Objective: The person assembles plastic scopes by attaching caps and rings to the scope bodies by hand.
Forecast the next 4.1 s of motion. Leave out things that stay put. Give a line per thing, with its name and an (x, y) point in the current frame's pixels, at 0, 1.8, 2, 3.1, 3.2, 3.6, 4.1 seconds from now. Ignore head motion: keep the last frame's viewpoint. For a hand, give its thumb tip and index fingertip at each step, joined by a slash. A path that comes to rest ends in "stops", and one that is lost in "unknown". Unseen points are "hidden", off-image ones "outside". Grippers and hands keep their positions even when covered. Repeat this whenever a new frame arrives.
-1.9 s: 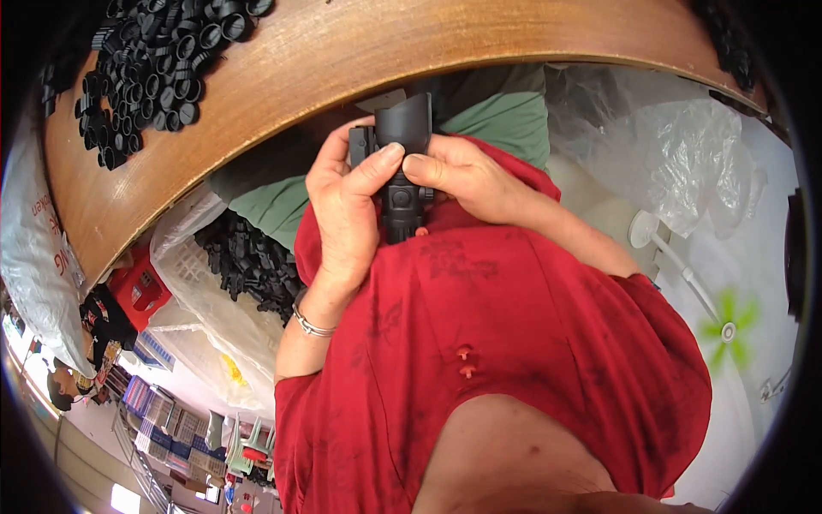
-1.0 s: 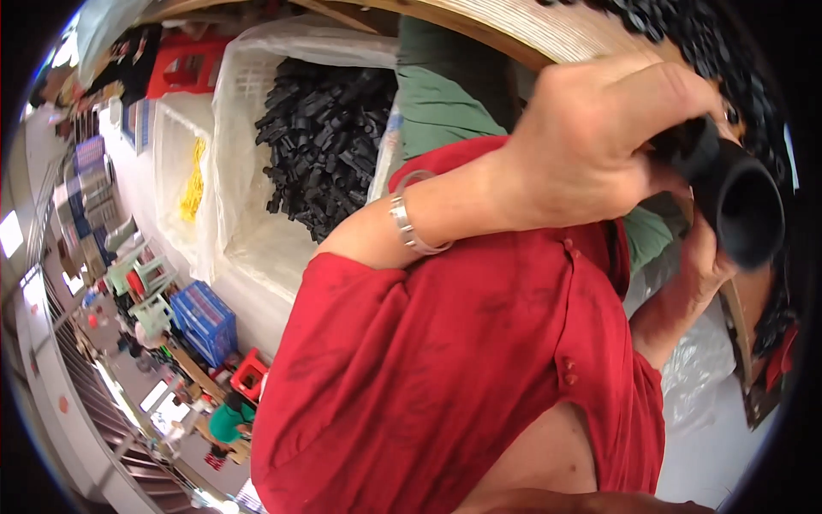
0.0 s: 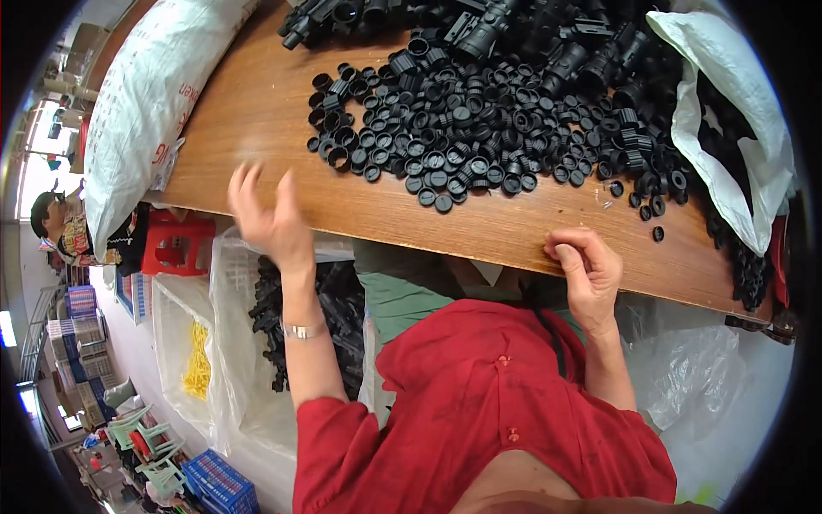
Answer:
black plastic scope: hidden (407, 159) (429, 177) (549, 287) (541, 294) (555, 301) (553, 283)
left hand: (291, 179)/(266, 170) (402, 208)/(427, 177) (403, 259)/(410, 192) (522, 327)/(555, 271) (516, 336)/(556, 278) (533, 349)/(567, 288) (532, 337)/(563, 262)
right hand: (564, 248)/(559, 242) (453, 335)/(437, 355) (426, 287)/(450, 257) (594, 239)/(584, 206) (615, 205)/(614, 186) (628, 166)/(636, 159) (675, 196)/(658, 170)

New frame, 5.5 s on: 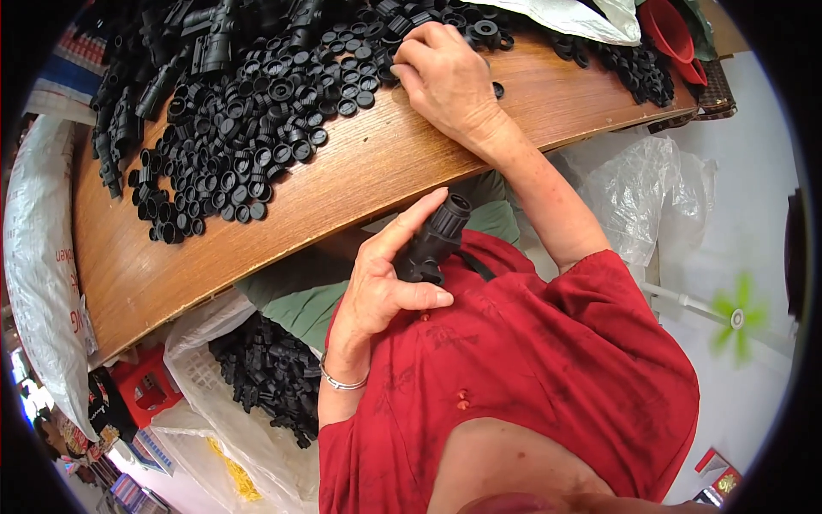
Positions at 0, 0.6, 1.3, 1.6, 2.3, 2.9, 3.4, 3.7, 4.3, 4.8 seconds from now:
black plastic scope: (430, 242) (377, 230) (407, 117) (401, 130) (381, 111) (367, 130) (375, 121) (369, 117) (394, 128) (356, 187)
ribbed black sleeve ring: (451, 216) (353, 181) (374, 149) hidden hidden hidden hidden (350, 160) (349, 172) (315, 209)
flat black end ring: hidden (374, 154) hidden hidden hidden hidden hidden hidden (335, 181) (294, 219)
left hand: (448, 306)/(435, 197) (360, 234)/(346, 180) (382, 164)/(363, 144) (382, 166)/(361, 145) (381, 170)/(361, 148) (404, 111)/(384, 59) (391, 113)/(370, 58) (230, 184)/(233, 146) (336, 189)/(325, 162) (343, 246)/(285, 171)
right hand: (406, 70)/(411, 62) (411, 288)/(390, 235) (394, 139)/(403, 71) (385, 162)/(372, 92) (368, 131)/(347, 80) (366, 165)/(365, 105) (377, 149)/(369, 94) (358, 141)/(365, 89) (390, 125)/(401, 85) (398, 167)/(370, 163)

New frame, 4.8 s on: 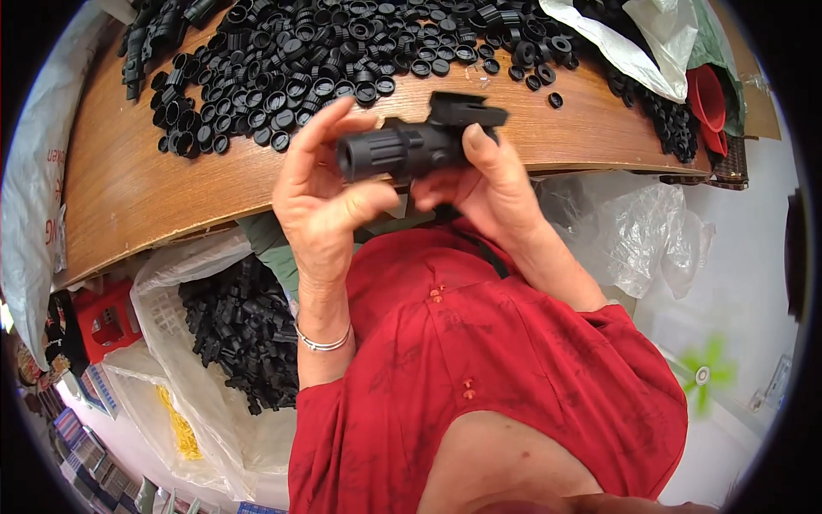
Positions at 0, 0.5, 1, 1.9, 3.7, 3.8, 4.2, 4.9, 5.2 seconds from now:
black plastic scope: (424, 144) (315, 168) (355, 162) (332, 169) (369, 147) (369, 149) (403, 144) (398, 164) (403, 177)
ribbed black sleeve ring: (372, 153) (290, 106) (338, 103) (299, 125) hidden hidden hidden hidden hidden
flat black end ring: (345, 158) hidden hidden (285, 109) hidden hidden hidden hidden hidden
small black round cap: hidden (386, 90) (387, 177) (334, 191) hidden hidden hidden hidden hidden
black slanted lens hood: hidden hidden hidden hidden hidden hidden (530, 28) (434, 108) (441, 114)
left hand: (402, 197)/(353, 105) (280, 196)/(321, 124) (322, 163)/(335, 119) (358, 200)/(303, 126) (397, 204)/(378, 112) (394, 212)/(377, 111) (433, 212)/(420, 115) (438, 211)/(396, 118) (436, 201)/(417, 136)
right hand: (471, 138)/(433, 128) (394, 100)/(401, 92) (406, 169)/(411, 159) (380, 221)/(384, 178) outside outside (525, 64)/(527, 5) (464, 140)/(463, 120) (466, 159)/(480, 136)

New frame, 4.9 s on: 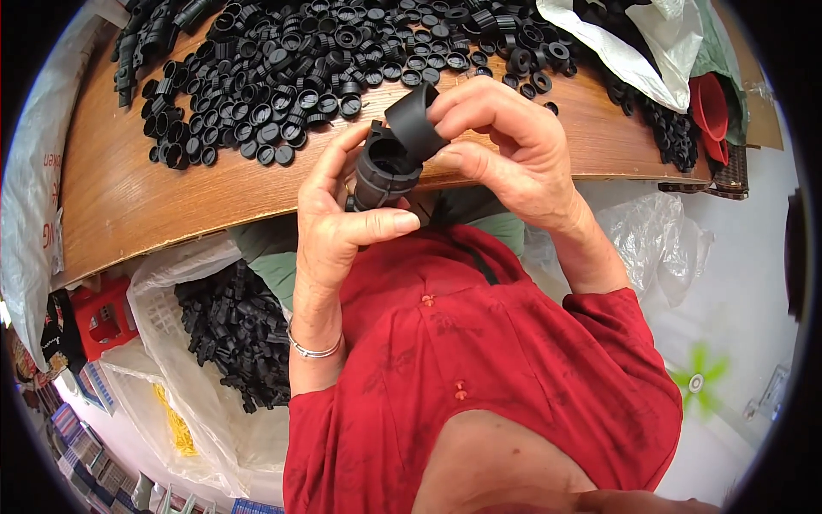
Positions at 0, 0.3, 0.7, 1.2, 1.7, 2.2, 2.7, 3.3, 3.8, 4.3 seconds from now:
black plastic scope: (381, 177) (386, 191) (402, 210) (411, 234) (406, 237) (400, 240) (407, 233) (433, 232) (421, 230) (424, 225)
black slanted lens hood: (416, 122) (423, 128) (437, 169) (449, 204) (438, 210) (418, 215) (417, 199) (444, 204) (431, 203) (434, 195)
left hand: (420, 227)/(381, 128) (417, 217)/(402, 147) (418, 239)/(429, 193) (420, 261)/(440, 222) (417, 270)/(440, 206) (408, 247)/(397, 207) (410, 218)/(402, 210) (432, 227)/(427, 207) (422, 222)/(422, 201) (433, 225)/(414, 198)
right hand: (447, 155)/(446, 134) (449, 175)/(463, 151) (465, 192)/(481, 177) (471, 229)/(483, 215) (459, 236)/(476, 219) (447, 223)/(436, 201) (431, 222)/(406, 220) (448, 230)/(430, 224) (430, 226)/(410, 221) (456, 202)/(432, 211)

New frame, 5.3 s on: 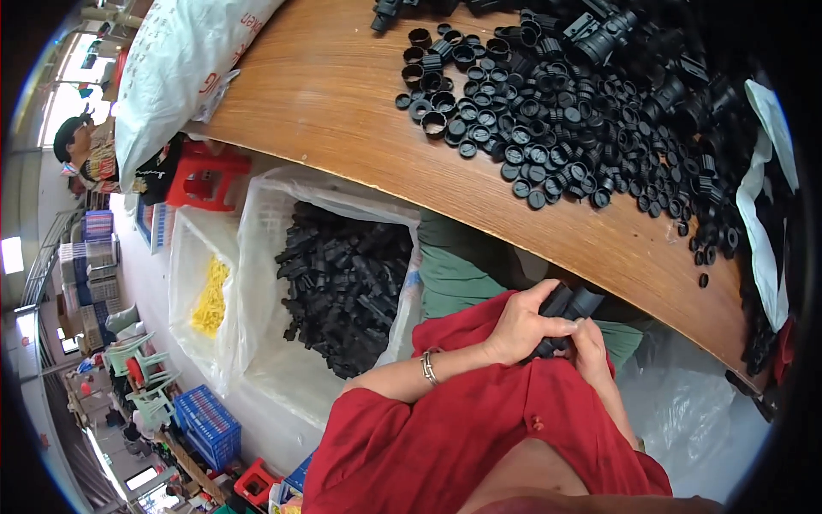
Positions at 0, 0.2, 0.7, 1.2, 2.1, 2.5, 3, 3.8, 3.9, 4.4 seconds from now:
black plastic scope: (563, 316) (565, 315) (533, 287) (531, 291) (625, 298) (662, 266) (570, 233) (533, 231) (546, 255) (478, 279)
ribbed black sleeve ring: hidden hidden (517, 335) (520, 351) (638, 344) (693, 272) (625, 276) (586, 260) (604, 273) (518, 303)
small black round cap: hidden hidden hidden (533, 315) hidden hidden (583, 237) (529, 246) (552, 264) hidden
black slanted lens hood: (584, 301) (587, 297) (556, 258) (545, 233) (615, 247) (629, 251) (508, 192) (470, 200) (482, 234) (440, 259)
left hand: (573, 324)/(573, 294) (576, 316)/(574, 286) (538, 302)/(524, 231) (501, 258)/(530, 232) (580, 274)/(607, 282) (589, 292)/(603, 284) (516, 239)/(544, 183) (478, 214)/(504, 170) (471, 197)/(497, 170) (443, 226)/(457, 234)
right hand: (583, 314)/(562, 315) (587, 314)/(563, 314) (549, 304)/(547, 268) (556, 300)/(555, 282) (612, 332)/(649, 312) (661, 287)/(677, 249) (584, 296)/(606, 225) (574, 286)/(602, 239) (592, 286)/(608, 246) (596, 282)/(592, 248)

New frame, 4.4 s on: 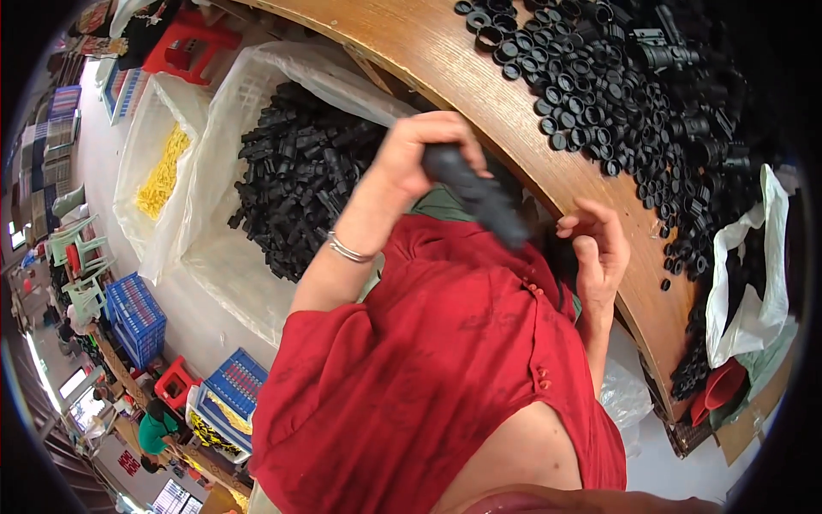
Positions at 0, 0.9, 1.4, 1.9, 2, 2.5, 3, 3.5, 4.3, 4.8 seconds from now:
black plastic scope: outside outside outside outside outside outside (534, 165) (593, 175) (581, 259) (585, 249)
left hand: (454, 131)/(465, 144) (397, 176)/(393, 184) (345, 123)/(341, 120) outside outside outside (499, 186)/(538, 145) (586, 196)/(588, 144) (575, 250)/(598, 270) (559, 282)/(579, 268)
right hand: (583, 233)/(585, 203) (582, 223)/(579, 215) (594, 225)/(593, 223) (585, 217)/(587, 213) (585, 217)/(587, 211) (585, 214)/(588, 209) (610, 227)/(601, 167) (578, 208)/(615, 177) (620, 253)/(599, 222) (608, 249)/(589, 215)

